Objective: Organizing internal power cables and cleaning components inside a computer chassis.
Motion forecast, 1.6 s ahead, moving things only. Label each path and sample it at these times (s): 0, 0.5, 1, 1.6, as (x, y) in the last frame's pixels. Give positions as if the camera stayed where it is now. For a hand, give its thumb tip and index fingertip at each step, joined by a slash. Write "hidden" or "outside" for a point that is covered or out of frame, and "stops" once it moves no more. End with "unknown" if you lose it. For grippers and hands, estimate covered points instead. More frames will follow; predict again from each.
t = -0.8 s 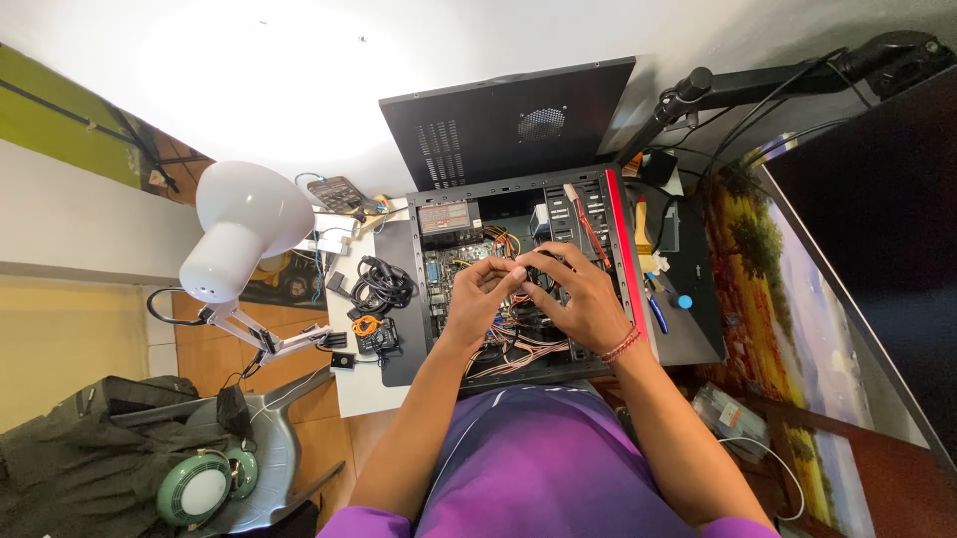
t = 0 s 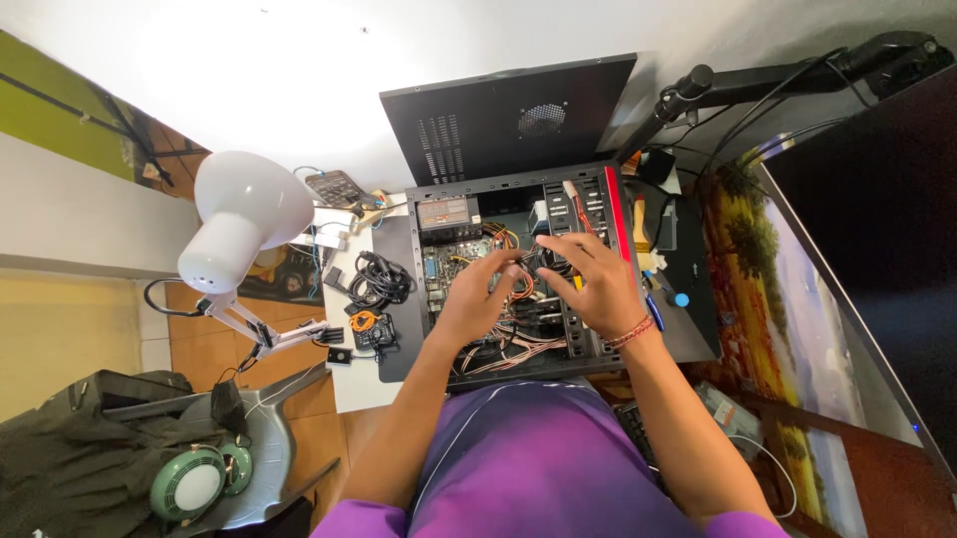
left hand: (515, 272)/(522, 257) (531, 258)/(527, 252) stops
right hand: (541, 274)/(541, 239) (560, 263)/(550, 235) (571, 251)/(568, 237) (560, 259)/(555, 255)

